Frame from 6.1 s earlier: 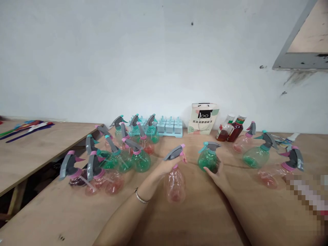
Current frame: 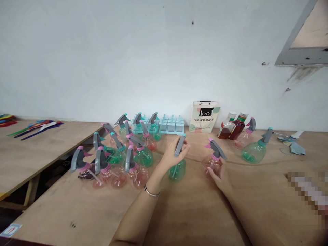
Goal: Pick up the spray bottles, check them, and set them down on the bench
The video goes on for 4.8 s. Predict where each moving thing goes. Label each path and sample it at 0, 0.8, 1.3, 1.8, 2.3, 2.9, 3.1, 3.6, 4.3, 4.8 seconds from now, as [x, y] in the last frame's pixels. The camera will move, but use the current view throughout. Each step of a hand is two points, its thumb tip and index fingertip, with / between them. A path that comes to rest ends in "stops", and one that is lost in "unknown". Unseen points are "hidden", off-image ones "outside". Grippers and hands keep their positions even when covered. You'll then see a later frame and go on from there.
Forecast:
green spray bottle with grey trigger: [178, 163] [173, 152] [172, 132] [175, 131] stops
pink spray bottle with grey trigger: [213, 163] [213, 162] [214, 162] [204, 164] [195, 167] [181, 166] [180, 167] [181, 164] [180, 165] [176, 160]
green spray bottle with grey trigger: [256, 149] [256, 149] [256, 149] [256, 149] [256, 149] [252, 147] [250, 147] [208, 158] stops
left hand: [190, 146]/[187, 145] [177, 143]/[168, 134] [176, 137]/[164, 131] [177, 145]/[173, 137] [201, 165]/[182, 141] [187, 154]/[187, 145] [187, 152]/[187, 148] [189, 147]/[187, 145] [186, 148]/[184, 149] [181, 147]/[179, 149]
right hand: [208, 167]/[216, 155] [208, 168]/[216, 155] [208, 168]/[215, 157] [204, 171]/[210, 155] [192, 179]/[199, 160] unknown

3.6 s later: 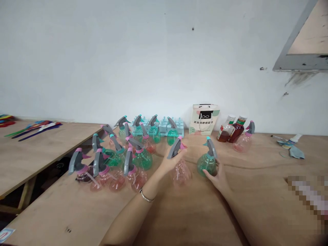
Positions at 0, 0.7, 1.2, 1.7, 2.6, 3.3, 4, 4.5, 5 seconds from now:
pink spray bottle with grey trigger: [180, 167] [179, 168] [175, 164] [172, 162] [171, 143] stops
green spray bottle with grey trigger: [208, 161] [207, 161] [208, 161] [207, 161] [198, 162] [189, 170] [180, 169] [179, 172] [179, 168]
pink spray bottle with grey trigger: [244, 140] [244, 140] [244, 140] [244, 140] [244, 140] [246, 138] [204, 169] stops
left hand: [189, 150]/[187, 148] [185, 151]/[183, 151] [181, 150]/[178, 152] [176, 147]/[174, 148] [191, 164]/[178, 145] [195, 165]/[195, 152] [186, 154]/[187, 152] [189, 156]/[187, 156] [186, 153]/[183, 155]
right hand: [204, 169]/[212, 157] [204, 169]/[212, 157] [204, 169]/[212, 157] [204, 169]/[213, 156] [201, 172]/[202, 159] [241, 135]/[253, 132] [204, 172]/[205, 162] stops

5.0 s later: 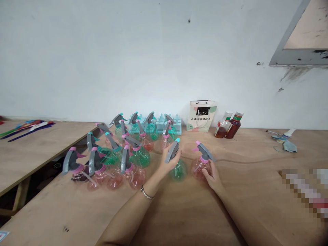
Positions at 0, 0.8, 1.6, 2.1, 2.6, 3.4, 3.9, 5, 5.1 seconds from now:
green spray bottle with grey trigger: [176, 164] [177, 166] [162, 157] [162, 154] stops
pink spray bottle with grey trigger: [201, 165] [200, 165] [201, 165] [201, 166] [186, 170] [179, 174] [179, 176] [181, 173] [180, 173]
left hand: [183, 150]/[181, 152] [183, 150]/[182, 152] [166, 143]/[160, 140] [172, 163]/[150, 154] [193, 159]/[185, 147] [181, 144]/[181, 153] [188, 150]/[187, 154] [191, 154]/[186, 159] [190, 154]/[184, 160]
right hand: [202, 168]/[202, 158] [201, 168]/[202, 158] [202, 168]/[202, 158] [202, 168]/[202, 157] [195, 181]/[191, 160] [198, 168]/[199, 160] stops

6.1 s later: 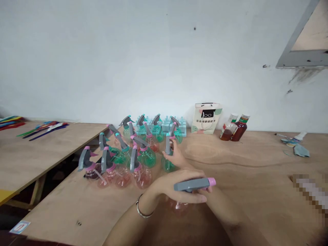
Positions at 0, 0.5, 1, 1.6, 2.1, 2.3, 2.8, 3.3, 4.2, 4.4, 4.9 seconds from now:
green spray bottle with grey trigger: [169, 156] [205, 160] [208, 159] [206, 164] [203, 170] [202, 171] [199, 170] [220, 150] [247, 140] stops
pink spray bottle with grey trigger: [183, 197] [171, 155] [171, 157] [171, 157] [171, 158] [171, 157] [171, 157] [171, 158] [171, 158] [171, 158] [187, 159]
left hand: [206, 202]/[214, 197] [177, 142]/[176, 143] [175, 145]/[174, 143] [175, 145]/[173, 144] [175, 145]/[173, 143] [174, 146]/[173, 144] [174, 146]/[173, 144] [174, 146]/[173, 144] [174, 146]/[173, 144] [175, 145]/[174, 145] [192, 160]/[187, 154]
right hand: [162, 155]/[166, 140] [199, 146]/[195, 140] [203, 140]/[199, 139] [203, 141]/[199, 144] [200, 144]/[198, 146] [197, 144]/[194, 145] [194, 145]/[190, 147] [216, 135]/[215, 132] [239, 151]/[253, 151] [241, 151]/[255, 151] [218, 144]/[218, 135]

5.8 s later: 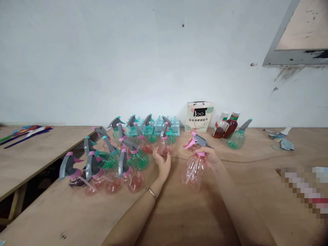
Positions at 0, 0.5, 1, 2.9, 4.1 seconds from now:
pink spray bottle with grey trigger: [165, 143] [165, 143] [165, 143] [168, 146] [180, 149]
pink spray bottle with grey trigger: [194, 165] [193, 176] [193, 175] [250, 151] [249, 149]
left hand: [168, 153]/[158, 147] [170, 154]/[158, 146] [169, 154]/[158, 146] [174, 154]/[164, 145] [174, 131]/[166, 125]
right hand: [194, 149]/[188, 143] [188, 146]/[188, 152] [190, 143]/[187, 149] [251, 140]/[255, 140] [181, 161]/[190, 144]

